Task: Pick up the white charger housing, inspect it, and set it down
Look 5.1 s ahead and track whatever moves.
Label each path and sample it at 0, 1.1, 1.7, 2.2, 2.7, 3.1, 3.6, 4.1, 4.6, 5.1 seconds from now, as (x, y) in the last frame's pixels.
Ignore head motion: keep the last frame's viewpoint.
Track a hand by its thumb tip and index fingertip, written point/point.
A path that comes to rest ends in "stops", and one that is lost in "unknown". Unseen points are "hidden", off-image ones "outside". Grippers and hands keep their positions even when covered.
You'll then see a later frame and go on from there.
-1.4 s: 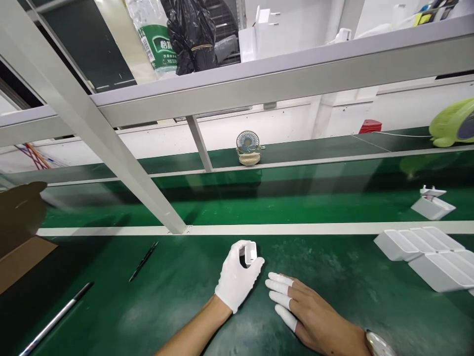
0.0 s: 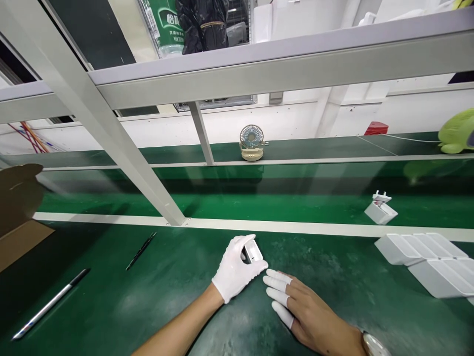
white charger housing: (253, 252) (252, 249) (253, 252) (249, 247) (244, 243) (242, 240) (239, 241) (243, 242) (247, 242) (247, 244)
left hand: (261, 263)/(256, 237) (259, 256)/(251, 235) (262, 265)/(256, 243) (252, 253)/(248, 231) (249, 247)/(242, 228) (248, 245)/(241, 228) (229, 231)/(227, 225) (241, 236)/(233, 225) (255, 248)/(242, 228) (255, 251)/(243, 229)
right hand: (280, 306)/(265, 291) (279, 302)/(266, 289) (279, 302)/(266, 290) (279, 303)/(267, 290) (279, 304)/(267, 290) (279, 304)/(267, 290) (263, 302)/(248, 275) (286, 276)/(274, 255) (292, 282)/(281, 263) (290, 289)/(278, 271)

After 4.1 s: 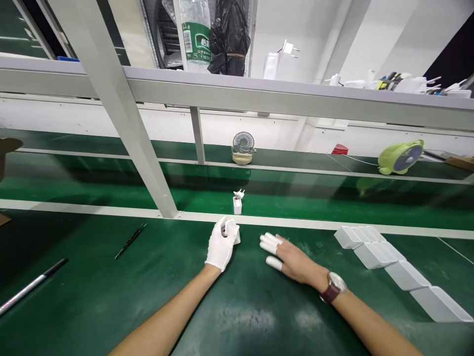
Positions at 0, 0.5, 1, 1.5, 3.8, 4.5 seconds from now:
left hand: (235, 226)/(227, 218) (246, 236)/(235, 220) (246, 238)/(236, 221) (249, 246)/(244, 228) (273, 243)/(274, 273) (285, 282)/(288, 289)
right hand: (271, 259)/(262, 242) (276, 263)/(268, 248) (273, 269)/(265, 255) (274, 269)/(266, 255) (278, 268)/(269, 255) (283, 255)/(273, 242)

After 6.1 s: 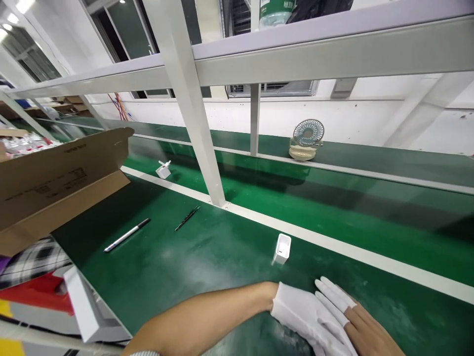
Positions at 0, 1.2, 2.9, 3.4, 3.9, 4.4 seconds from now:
left hand: (353, 350)/outside outside unknown
right hand: (336, 348)/(322, 314) (338, 318)/(317, 286) (331, 316)/(323, 303) (332, 316)/(321, 300) (331, 315)/(332, 315) (334, 313)/(335, 319)

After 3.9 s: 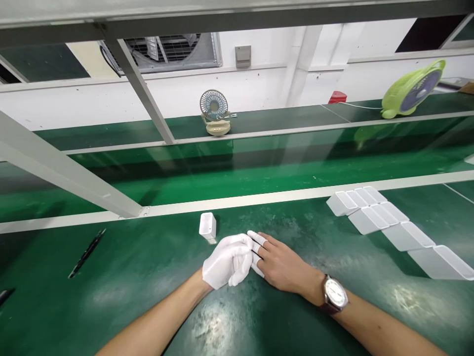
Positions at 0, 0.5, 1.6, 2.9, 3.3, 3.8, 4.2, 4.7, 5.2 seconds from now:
left hand: (251, 245)/(248, 253) (254, 243)/(255, 251) (262, 290)/(273, 298) (258, 255)/(270, 266) (259, 258)/(271, 264) (259, 264)/(262, 282) (266, 270)/(263, 282) (273, 276)/(266, 290) (265, 297)/(263, 297)
right hand: (256, 266)/(258, 264) (258, 262)/(260, 265) (258, 267)/(243, 256) (248, 270)/(236, 261) (249, 273)/(243, 261) (261, 265)/(241, 254) (262, 263)/(239, 252) (255, 258)/(243, 247) (258, 262)/(241, 251)

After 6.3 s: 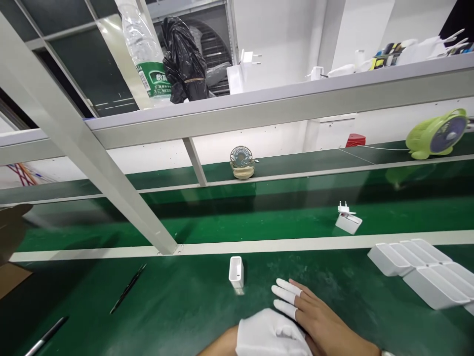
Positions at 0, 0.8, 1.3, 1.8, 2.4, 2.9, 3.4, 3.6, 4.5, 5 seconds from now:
white charger housing: (236, 271) (236, 271) (236, 271) (236, 271) (236, 271) (236, 271) (237, 274) (236, 270) (240, 280) (239, 281)
left hand: (305, 319)/(319, 353) outside outside outside outside outside (239, 280)/(224, 251) (243, 284)/(229, 253) (248, 297)/(241, 261) (243, 295)/(239, 259)
right hand: (303, 326)/(274, 304) (301, 326)/(275, 306) (307, 325)/(275, 304) (301, 326)/(275, 304) (313, 329)/(278, 307) (292, 327)/(277, 312) (292, 324)/(275, 307) stops

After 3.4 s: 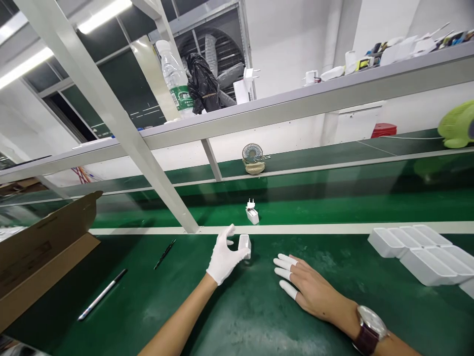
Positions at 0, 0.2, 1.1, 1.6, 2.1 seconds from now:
left hand: (245, 248)/(234, 228) (249, 252)/(239, 231) (252, 261)/(248, 237) (249, 260)/(246, 235) (247, 255)/(240, 233)

